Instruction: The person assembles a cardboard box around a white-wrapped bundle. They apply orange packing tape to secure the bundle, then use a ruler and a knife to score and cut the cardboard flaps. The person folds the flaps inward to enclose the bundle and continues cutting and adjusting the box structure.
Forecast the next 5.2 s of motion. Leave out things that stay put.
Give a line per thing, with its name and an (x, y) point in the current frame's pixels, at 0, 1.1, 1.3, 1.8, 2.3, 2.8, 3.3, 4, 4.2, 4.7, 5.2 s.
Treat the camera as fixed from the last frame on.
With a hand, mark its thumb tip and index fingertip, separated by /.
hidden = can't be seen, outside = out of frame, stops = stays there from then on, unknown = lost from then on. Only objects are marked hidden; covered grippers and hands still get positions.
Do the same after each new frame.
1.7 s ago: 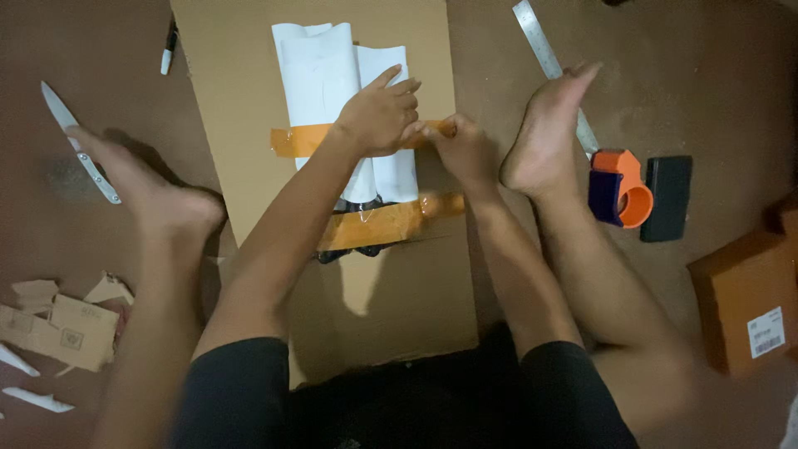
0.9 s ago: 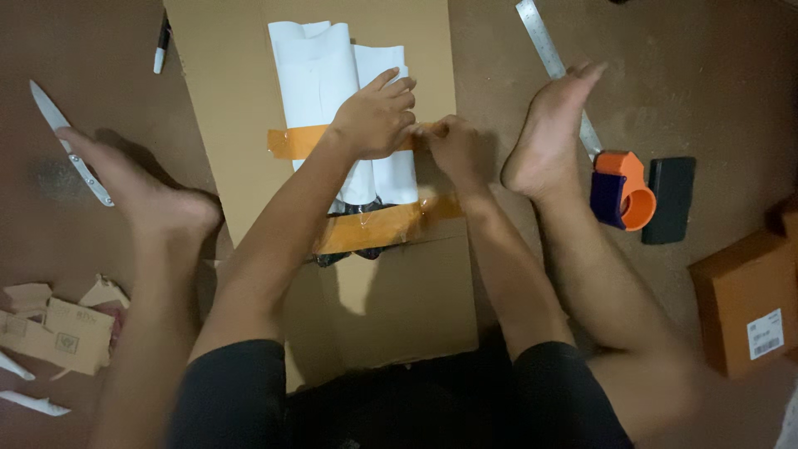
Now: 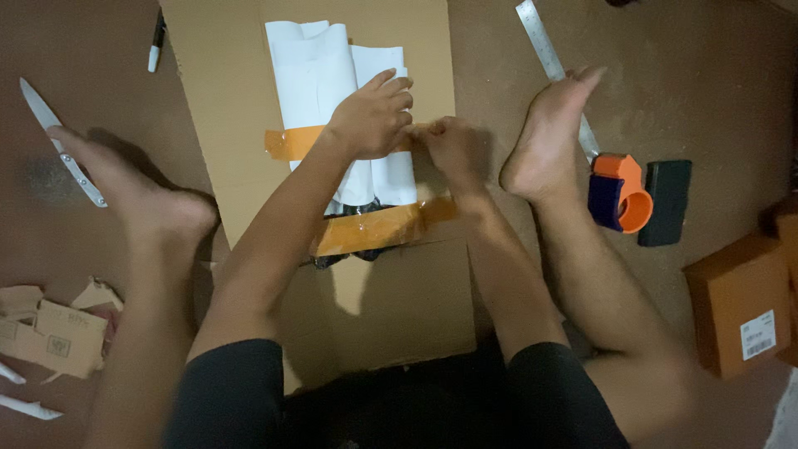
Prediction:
left hand: (406, 132)/(398, 126) (398, 128)/(388, 119) (406, 125)/(396, 115) (438, 156)/(421, 150) (465, 158)/(449, 148) (508, 170)/(500, 144) (418, 133)/(428, 110) (347, 34)/(341, 24) (336, 52)/(330, 47) (324, 77)/(318, 72) (319, 74)/(312, 67)
right hand: (418, 133)/(431, 140) (407, 121)/(425, 125) (412, 122)/(433, 127) (445, 138)/(465, 134) (472, 146)/(475, 124) (499, 168)/(498, 139) (531, 102)/(537, 90) (472, 36)/(475, 31) (451, 50)/(455, 48) (448, 72)/(448, 70) (444, 86)/(442, 69)

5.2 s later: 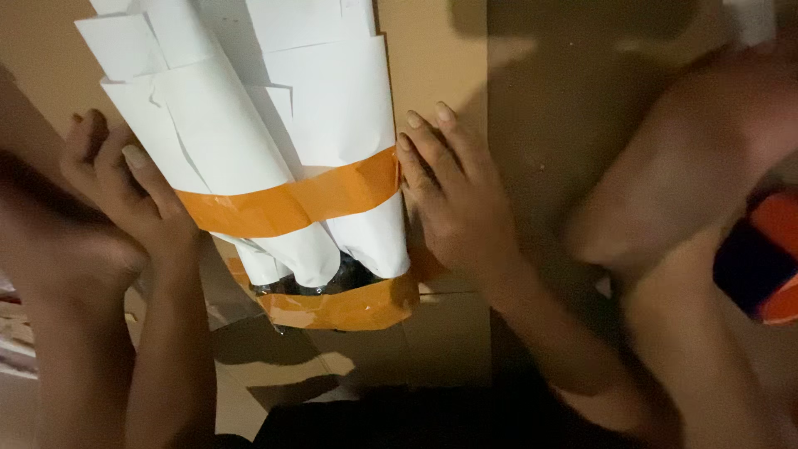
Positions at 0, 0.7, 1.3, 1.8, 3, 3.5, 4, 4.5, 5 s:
cardboard sheet with taped white bundle: (281, 197) (281, 197) (281, 197) (281, 197) (297, 238) (281, 288) (251, 317) (222, 345) (124, 365)
left hand: (142, 151)/(132, 125) (75, 261)/(44, 218) (58, 373)/(3, 334) outside/(5, 428) outside outside outside outside outside
right hand: (410, 178)/(404, 139) (354, 303)/(349, 253) outside outside/(364, 435) outside outside outside outside outside

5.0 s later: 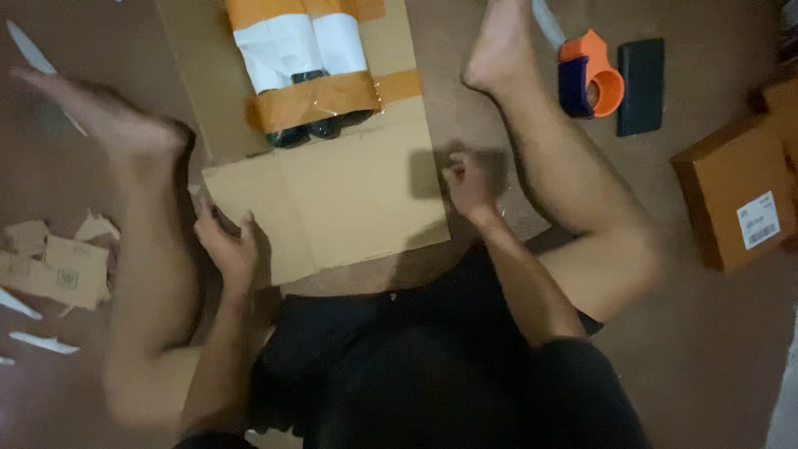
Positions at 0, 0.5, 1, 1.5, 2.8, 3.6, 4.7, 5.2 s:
cardboard sheet with taped white bundle: (305, 62) (294, 40) (294, 48) (294, 48) (304, 38) (313, 59) (321, 60) (365, 20)
steel ruler: (546, 21) (546, 21) outside outside (441, 61) outside outside (447, 114)
left hand: (247, 215)/(206, 199) (391, 207)/(377, 173) (389, 204)/(379, 177) (389, 198)/(379, 173) (285, 252)/(282, 252) (203, 236)/(194, 224) unknown
right hand: (445, 168)/(452, 156) (550, 30)/(551, 16) outside outside (432, 121)/(450, 120) (460, 5)/(469, 2) (500, 31)/(519, 37) (427, 147)/(426, 161)

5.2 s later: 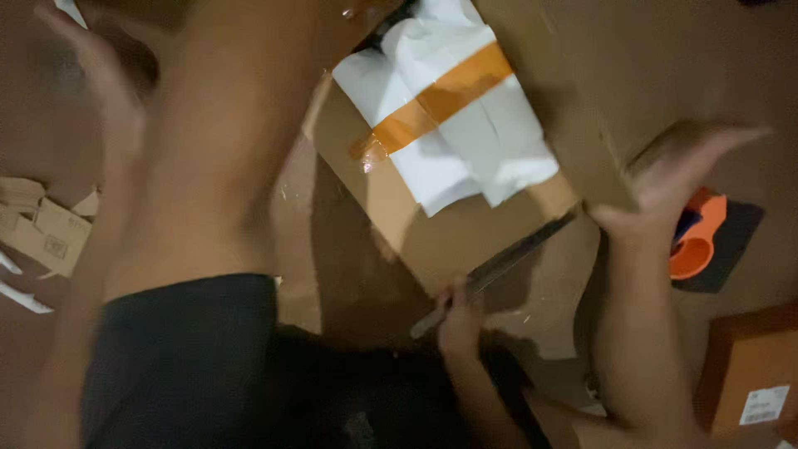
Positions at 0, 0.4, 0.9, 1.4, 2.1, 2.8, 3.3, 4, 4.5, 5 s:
cardboard sheet with taped white bundle: (443, 100) (447, 121) (452, 153) stops
steel ruler: (496, 271) (460, 300) (386, 230) (346, 145) (345, 168) (357, 166) (357, 171) (355, 181) (358, 196) (355, 204)
right hand: (461, 271)/(453, 283) (435, 301)/(420, 294) (410, 293)/(422, 272) (373, 262)/(377, 238) (370, 277)/(381, 254) (384, 272)/(395, 256) (386, 269)/(394, 252) (380, 270)/(392, 252) (394, 280)/(408, 264) (398, 279)/(396, 265)

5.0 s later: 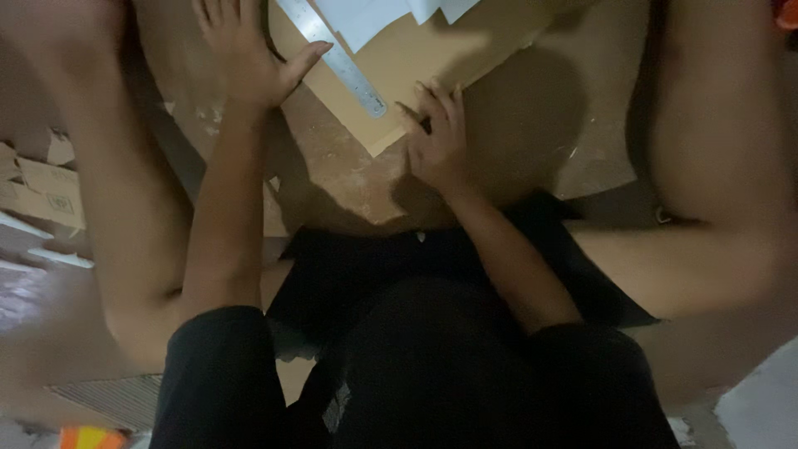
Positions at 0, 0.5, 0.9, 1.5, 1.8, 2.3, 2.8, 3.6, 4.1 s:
steel ruler: (325, 36) (328, 50) (323, 30) (322, 6) (349, 50) (335, 45) outside outside outside
right hand: (409, 126)/(402, 109) (407, 123)/(400, 115) (407, 120)/(398, 106) (426, 114)/(403, 100) (436, 115)/(422, 99) (413, 118)/(401, 102) (426, 96)/(402, 88) stops

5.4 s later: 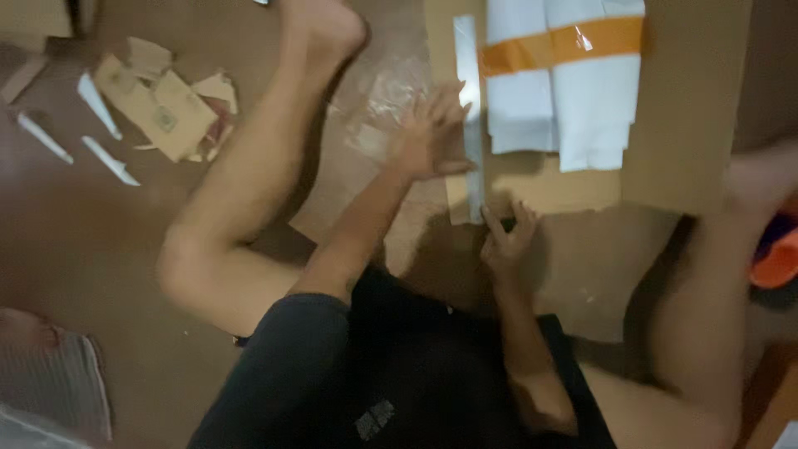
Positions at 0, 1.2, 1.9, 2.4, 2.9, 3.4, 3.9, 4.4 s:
steel ruler: (470, 118) (470, 118) (470, 118) (470, 118) (470, 118) (470, 118) (470, 118) (484, 160)
white-handled knife: hidden hidden (557, 226) (530, 217) (563, 214) (567, 215) (542, 251) (473, 280)
left hand: (475, 173)/(469, 101) outside (460, 242)/(463, 229) (424, 227)/(431, 215) (450, 240)/(455, 217) (444, 227)/(459, 203) (430, 198)/(436, 190) (477, 173)/(472, 109)
right hand: (498, 224)/(485, 204) (494, 247)/(501, 230) (540, 194)/(521, 198) (513, 188)/(497, 187) (538, 204)/(531, 198) (539, 201)/(532, 207) (522, 255)/(530, 270) (481, 265)/(496, 261)

